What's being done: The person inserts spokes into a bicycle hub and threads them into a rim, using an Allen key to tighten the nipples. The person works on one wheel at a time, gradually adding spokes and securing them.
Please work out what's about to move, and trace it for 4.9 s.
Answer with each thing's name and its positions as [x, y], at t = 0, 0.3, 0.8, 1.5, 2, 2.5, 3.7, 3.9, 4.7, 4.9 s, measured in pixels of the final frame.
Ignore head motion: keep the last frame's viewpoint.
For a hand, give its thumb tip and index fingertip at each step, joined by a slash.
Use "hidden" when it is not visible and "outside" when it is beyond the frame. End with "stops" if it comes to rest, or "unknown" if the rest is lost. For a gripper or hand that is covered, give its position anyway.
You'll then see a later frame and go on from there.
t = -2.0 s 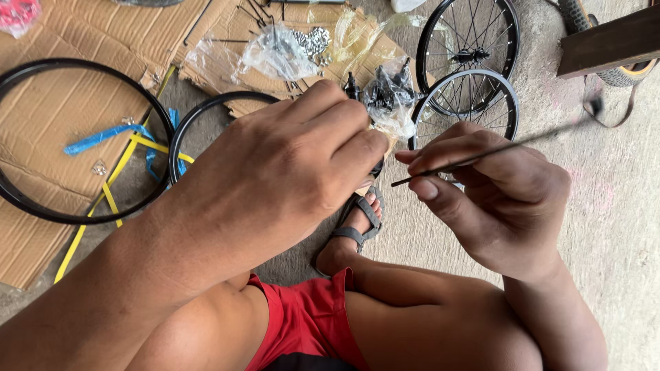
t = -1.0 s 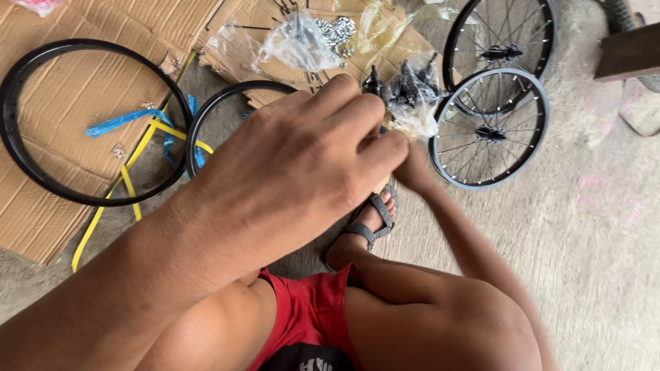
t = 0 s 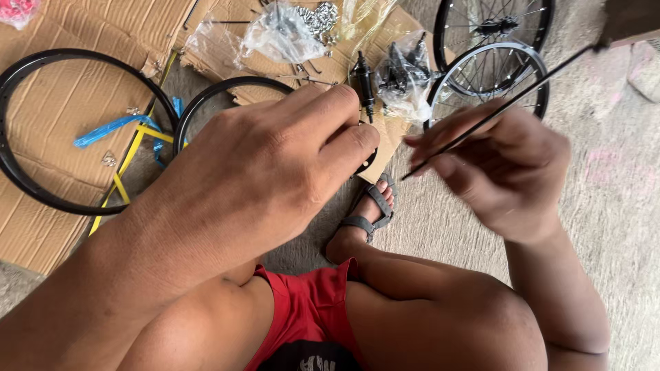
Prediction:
black bicycle hub: [367, 155] [368, 158] [370, 163] [373, 171] [357, 133] [343, 133] [361, 140] [359, 139] [331, 133] [339, 134]
black spoke: [500, 110] [468, 159] [462, 145] [369, 181] hidden hidden hidden hidden hidden hidden
black spoke: hidden hidden hidden hidden hidden hidden [471, 149] [447, 135] hidden hidden
left hand: [337, 155]/[355, 137] [354, 173]/[362, 146] [353, 179]/[362, 148] [358, 176]/[362, 149] [359, 149]/[344, 119] [348, 158]/[336, 115] [367, 163]/[348, 124] [363, 154]/[347, 122] [333, 148]/[340, 115] [344, 152]/[343, 119]
right hand: [445, 156]/[446, 147] [398, 175]/[410, 160] [393, 163]/[405, 152] [354, 187]/[346, 148] [340, 193]/[345, 134] [352, 150]/[365, 143] [388, 153]/[397, 145] [367, 156]/[380, 144] [348, 143]/[354, 136] [356, 142]/[358, 137]

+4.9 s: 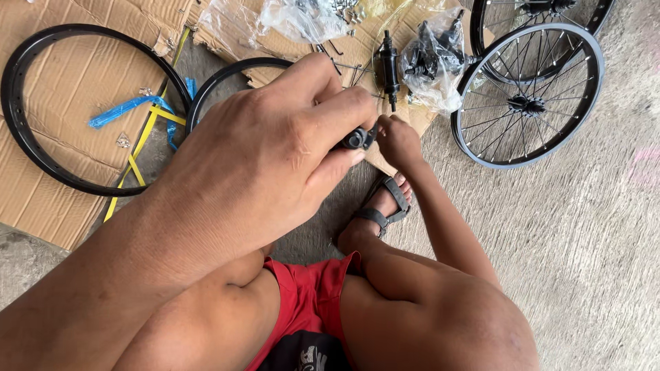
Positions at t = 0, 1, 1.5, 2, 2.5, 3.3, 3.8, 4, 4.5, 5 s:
black bicycle hub: [357, 138] [378, 155] [372, 151] [344, 139] [359, 138] [368, 152] [367, 150] [365, 148] [356, 130] [351, 128]
black spoke: hidden hidden hidden hidden hidden [531, 203] [515, 194] [503, 190] hidden hidden
left hand: [361, 158]/[362, 121] [389, 178]/[384, 140] [379, 172]/[378, 139] [367, 158]/[354, 133] [387, 151]/[370, 129] [403, 171]/[380, 144] [398, 167]/[379, 145] [395, 167]/[375, 144] [375, 140]/[374, 114] [363, 133]/[363, 109]
right hand: [375, 128]/[378, 123] [611, 208]/[598, 179] [460, 98]/[457, 80] [370, 128]/[373, 122] [505, 181]/[483, 162] [563, 230]/[525, 186] [519, 221]/[489, 196] [495, 206]/[475, 181] [392, 122]/[388, 89] [375, 142]/[380, 135]

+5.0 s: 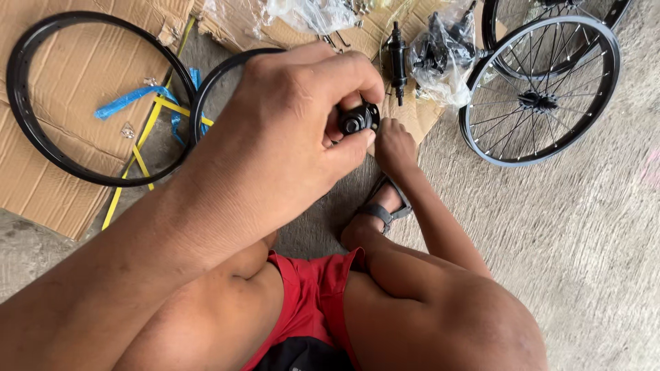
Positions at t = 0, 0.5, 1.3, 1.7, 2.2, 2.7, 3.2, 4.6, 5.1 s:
black bicycle hub: [357, 121] [373, 129] [383, 141] [390, 139] [384, 137] [360, 130] [363, 129] [334, 132] [340, 113]
black spoke: hidden [496, 156] [530, 187] [486, 221] [398, 156] hidden hidden hidden hidden
left hand: [369, 126]/[369, 100] [381, 137]/[379, 115] [390, 141]/[390, 126] [388, 138]/[389, 119] [386, 136]/[390, 114] [353, 131]/[360, 113] [362, 127]/[375, 109] [325, 136]/[335, 113] [328, 113]/[346, 91]
right hand: [380, 137]/[386, 130] [569, 155]/[539, 144] [629, 235]/[602, 212] [551, 311]/[539, 264] [471, 138]/[476, 103] [378, 131]/[382, 121] [420, 116]/[420, 110] [405, 83]/[392, 65] [375, 107]/[377, 106]

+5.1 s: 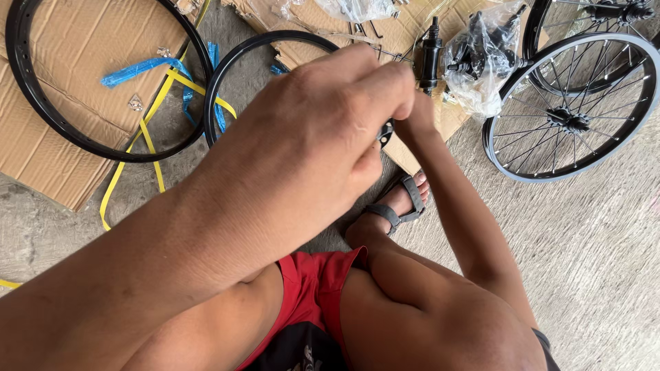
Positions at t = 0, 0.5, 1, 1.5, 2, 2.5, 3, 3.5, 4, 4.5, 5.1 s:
black bicycle hub: [385, 132] [406, 156] [431, 186] [414, 170] [364, 138] [376, 152] [376, 150] [376, 147] [397, 155] [415, 189] [386, 166]
black bicycle hub: [430, 57] [430, 57] [430, 57] [430, 57] [430, 57] [430, 57] [430, 57] [429, 81] [443, 117] stops
black spoke: hidden [481, 159] [591, 196] hidden hidden hidden hidden hidden hidden hidden hidden
black spoke: hidden hidden hidden hidden hidden hidden hidden hidden [505, 157] [554, 198] hidden
left hand: [370, 128]/[397, 110] [394, 153]/[418, 132] [416, 166]/[443, 161] [404, 145]/[426, 142] [359, 140]/[374, 113] [365, 155]/[387, 131] [365, 143]/[376, 138] [374, 137]/[388, 123] [393, 145]/[409, 134] [398, 179]/[432, 165] [380, 150]/[404, 134]
right hand: [393, 101]/[395, 100] [493, 151]/[497, 144] [516, 195]/[532, 169] [511, 120]/[504, 108] [393, 112]/[391, 101] [387, 127]/[382, 122] [402, 112]/[426, 90] [434, 127]/[434, 117] [534, 146]/[542, 121] [522, 197]/[563, 181] [467, 121]/[482, 94]

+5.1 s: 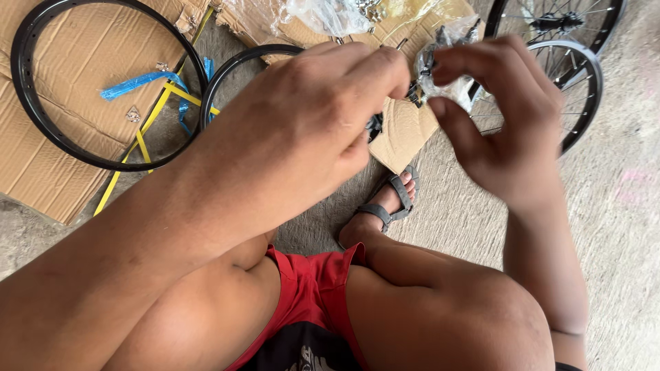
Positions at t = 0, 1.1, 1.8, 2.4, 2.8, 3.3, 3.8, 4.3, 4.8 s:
black bicycle hub: [373, 126] [385, 149] [422, 259] [458, 234] [470, 209] [467, 204] [464, 205] [463, 205] [450, 212]
left hand: [368, 115]/[387, 91] [377, 148]/[406, 120] [402, 272]/[491, 155] [408, 229]/[439, 159] [413, 239]/[417, 183] [418, 257]/[408, 206] [414, 249]/[410, 211] [410, 246]/[415, 207] [407, 248]/[413, 209]
right hand: [440, 99]/[449, 72] [380, 172]/[369, 123] [402, 272]/[439, 209] [424, 244]/[476, 200] [444, 215]/[492, 174] [433, 221]/[485, 178] [442, 220]/[482, 180] [445, 223]/[484, 183] [439, 240]/[476, 179]

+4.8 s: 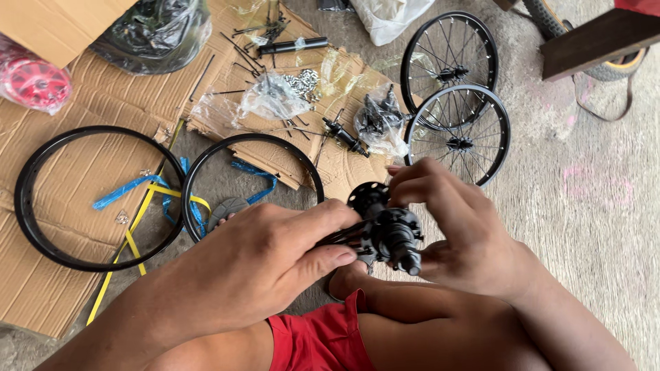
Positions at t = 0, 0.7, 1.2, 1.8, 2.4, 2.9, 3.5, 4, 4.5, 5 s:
black bicycle hub: [385, 227] [366, 230] [346, 224] [294, 208] [305, 196] [315, 171] [338, 203] [331, 207] [338, 205] [335, 196]
left hand: [353, 260]/[354, 231] [334, 252]/[342, 232] [318, 246]/[304, 222] [262, 229]/[271, 209] [279, 225]/[279, 219] [258, 265]/[277, 187] [272, 244]/[287, 210] [280, 279]/[287, 214] [282, 251]/[291, 221] [282, 238]/[291, 211]
right hand: [392, 255]/[396, 197] [380, 268]/[360, 214] [354, 268]/[338, 200] [323, 251]/[305, 160] [332, 241]/[317, 198] [350, 210]/[341, 174] [355, 193]/[353, 162] [387, 156]/[394, 152] [355, 230]/[353, 203] [345, 244]/[330, 160]

